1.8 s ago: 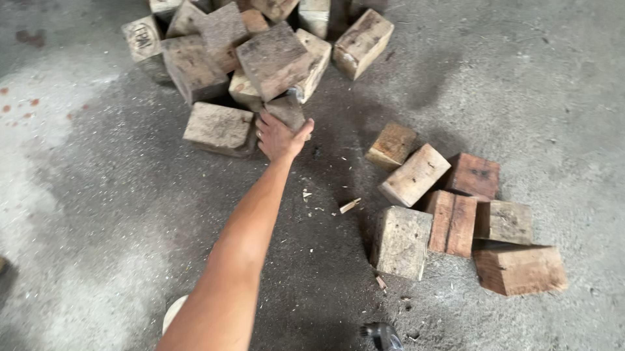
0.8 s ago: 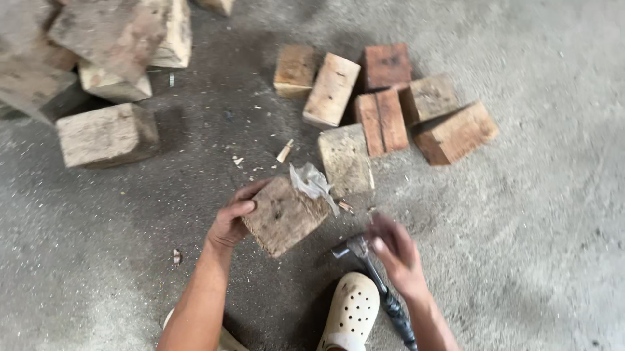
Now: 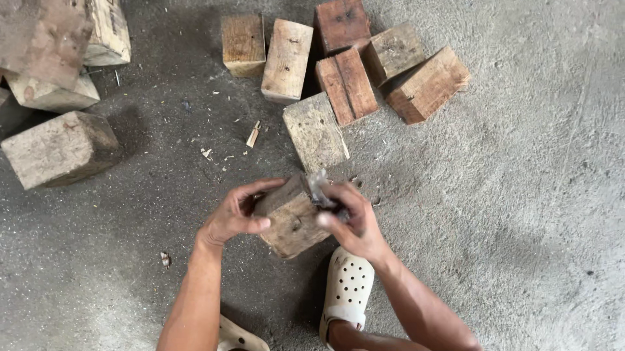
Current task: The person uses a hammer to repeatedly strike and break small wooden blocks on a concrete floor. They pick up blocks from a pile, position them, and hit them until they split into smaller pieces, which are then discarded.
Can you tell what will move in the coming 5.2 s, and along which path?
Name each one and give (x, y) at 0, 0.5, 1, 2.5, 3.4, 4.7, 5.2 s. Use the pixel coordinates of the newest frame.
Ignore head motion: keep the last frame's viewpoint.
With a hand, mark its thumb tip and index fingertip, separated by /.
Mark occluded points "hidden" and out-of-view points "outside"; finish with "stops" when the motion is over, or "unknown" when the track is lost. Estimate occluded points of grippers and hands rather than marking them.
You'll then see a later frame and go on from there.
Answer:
small brown wooden block with nails: (293, 218) (299, 206) (276, 189) (302, 150) (302, 147) (261, 169) (267, 169)
claw hammer with black handle: (372, 255) (372, 255) (371, 247) (390, 208) (347, 196) (300, 219) (304, 229)
clear plastic scrap: (319, 187) (538, 126) (541, 143) stops
left hand: (266, 229)/(283, 187) (274, 250)/(278, 188) (247, 186)/(263, 168) (264, 143)/(265, 131) (266, 140)/(278, 135) (272, 195)/(242, 173) (273, 195)/(251, 174)
right hand: (328, 215)/(328, 194) (513, 147)/(538, 145) (357, 246)/(368, 231) (384, 227)/(382, 207) (363, 201)/(356, 203) (324, 227)/(328, 227) (329, 235)/(327, 218)

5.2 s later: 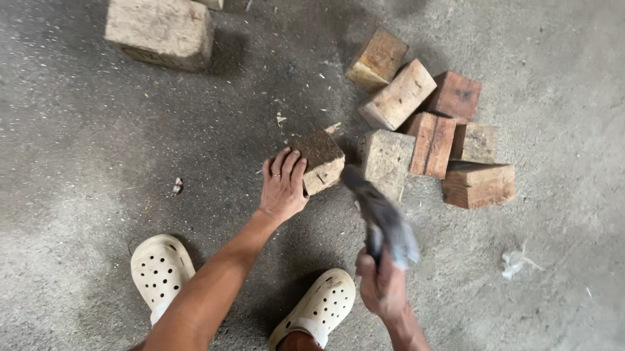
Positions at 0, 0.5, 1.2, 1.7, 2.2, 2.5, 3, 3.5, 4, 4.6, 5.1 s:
small brown wooden block with nails: (316, 162) (316, 158) (349, 154) (370, 157) (382, 174) (382, 174) (388, 179) (396, 165) (376, 164) (380, 172) (383, 170)
claw hammer with black handle: (376, 239) (366, 234) (405, 251) (424, 256) (418, 250) (408, 249) (447, 254) (412, 242) (415, 245) (449, 237) (449, 237)
left hand: (303, 185)/(304, 158) (310, 190)/(298, 150) (341, 193)/(326, 131) (354, 199)/(360, 130) (366, 209)/(369, 140) (362, 212)/(367, 144) (357, 202)/(394, 142) (400, 169)/(375, 139) (373, 161)/(355, 134) (375, 163)/(362, 138) (377, 163)/(366, 138)
right hand: (367, 251)/(369, 236) (360, 248)/(364, 235) (403, 259)/(392, 254) (418, 262)/(409, 254) (412, 260)/(404, 250) (398, 253)/(400, 245) (433, 264)/(428, 258) (410, 245)/(401, 245) (411, 253)/(403, 248) (448, 240)/(443, 251) (444, 236)/(442, 246)

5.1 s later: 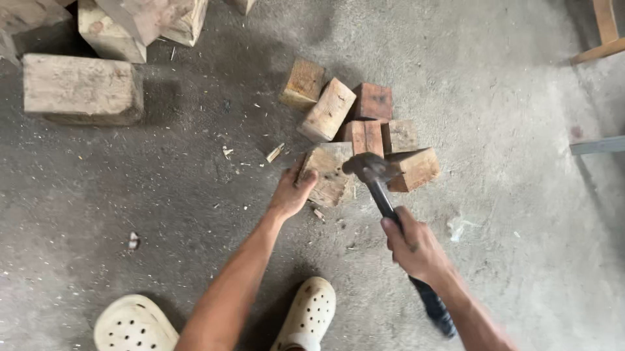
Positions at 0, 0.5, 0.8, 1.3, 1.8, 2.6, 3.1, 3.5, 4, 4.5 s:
small brown wooden block with nails: (324, 175) (323, 176) (319, 176) (310, 177) (307, 183) (322, 202) (318, 189) (320, 190) (329, 188) (313, 159)
claw hammer with black handle: (392, 219) (399, 200) (411, 226) (353, 238) (352, 242) (391, 235) (400, 251) (401, 268) (411, 269) (395, 236)
left hand: (316, 171)/(303, 149) (316, 170)/(301, 149) (313, 176)/(294, 148) (322, 201)/(305, 160) (314, 206)/(302, 162) (320, 183)/(303, 179) (306, 155)/(311, 170) (306, 157)/(316, 170) (315, 155)/(318, 163) (311, 172)/(287, 133)
right hand: (387, 220)/(388, 229) (395, 210)/(390, 216) (409, 237)/(398, 231) (352, 237)/(349, 245) (351, 234)/(347, 242) (390, 239)/(380, 240) (384, 254)/(377, 250) (382, 262)/(377, 250) (394, 263)/(388, 259) (391, 242)/(382, 243)

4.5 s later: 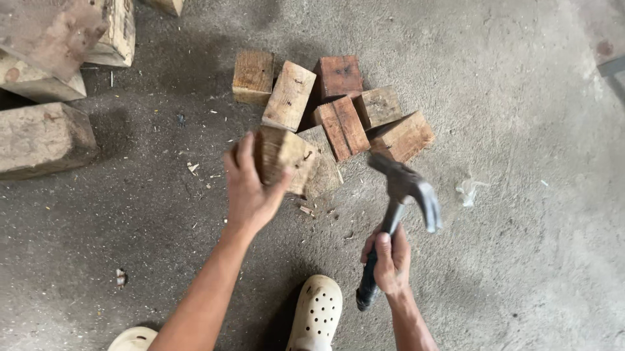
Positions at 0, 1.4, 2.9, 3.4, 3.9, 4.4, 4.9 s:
small brown wooden block with nails: (286, 161) (286, 171) (312, 194) (311, 194) (298, 175) (295, 180) (293, 177)
claw hammer with black handle: (388, 226) (377, 216) (352, 223) (367, 224) (372, 234) (368, 236) (355, 239)
left hand: (287, 175)/(253, 140) (297, 198)/(266, 149) (288, 167)/(300, 180) (289, 165)/(296, 177) (306, 210)/(294, 161) (299, 210)/(286, 165) (291, 185)/(269, 158)
right hand: (383, 234)/(375, 235) (379, 212)/(368, 219) (353, 229)/(349, 228) (365, 231)/(358, 237) (371, 241)/(363, 241) (366, 239)/(357, 244) (354, 237)/(346, 243)

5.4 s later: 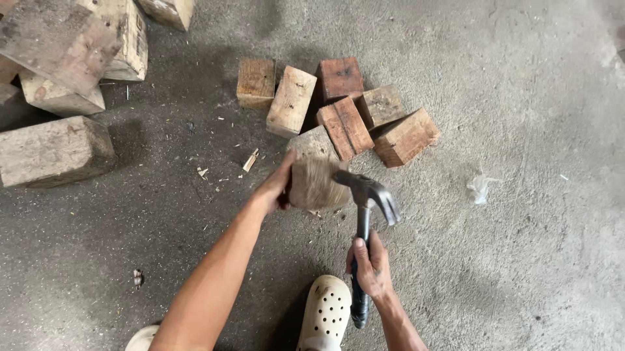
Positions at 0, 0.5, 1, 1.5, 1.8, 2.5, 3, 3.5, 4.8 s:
small brown wooden block with nails: (318, 182) (316, 163) (313, 164) (314, 168) (312, 171) (306, 155) (336, 167) (309, 173) (304, 176)
claw hammer with black handle: (362, 236) (357, 234) (403, 231) (380, 227) (380, 228) (355, 245) (357, 250) (355, 241) (355, 229)
left hand: (288, 147)/(308, 164) (333, 195)/(302, 139) (301, 193)/(305, 136) (297, 196)/(306, 135) (296, 200)/(303, 135) (327, 190)/(272, 144) (301, 200)/(305, 121) (289, 193)/(320, 142) (296, 199)/(311, 148)
right hand: (359, 239)/(355, 245) (356, 234)/(351, 241) (395, 241)/(386, 237) (369, 233)/(366, 232) (376, 227)/(369, 232) (354, 232)/(347, 241) (353, 234)/(350, 245) (354, 232)/(346, 241) (351, 226)/(352, 232)

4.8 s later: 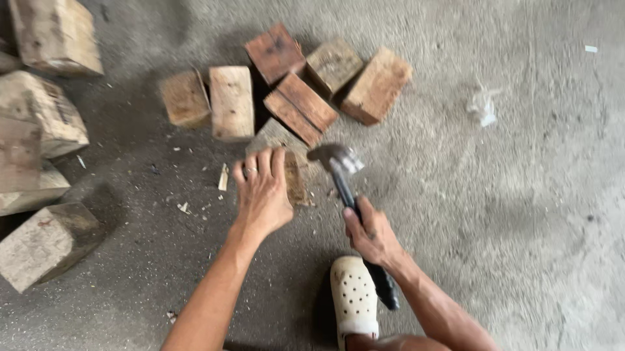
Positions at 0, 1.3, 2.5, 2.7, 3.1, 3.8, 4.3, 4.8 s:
small brown wooden block with nails: (283, 178) (309, 200) (269, 166) (271, 165) (274, 166) (270, 161) (285, 163) (303, 194)
claw hammer with black handle: (353, 213) (355, 227) (364, 214) (351, 224) (368, 211) (346, 226) (365, 229) (362, 230)
left hand: (286, 202)/(278, 149) (298, 233)/(276, 167) (278, 204)/(250, 141) (281, 206)/(250, 141) (283, 205)/(253, 140) (283, 203)/(250, 139) (305, 210)/(258, 186) (290, 231)/(273, 152)
right hand: (347, 212)/(351, 216) (351, 216)/(349, 225) (356, 228)/(355, 226) (343, 224)/(349, 227) (367, 229)/(361, 230) (345, 217)/(344, 228) (358, 212)/(352, 224) (355, 211)/(349, 223)

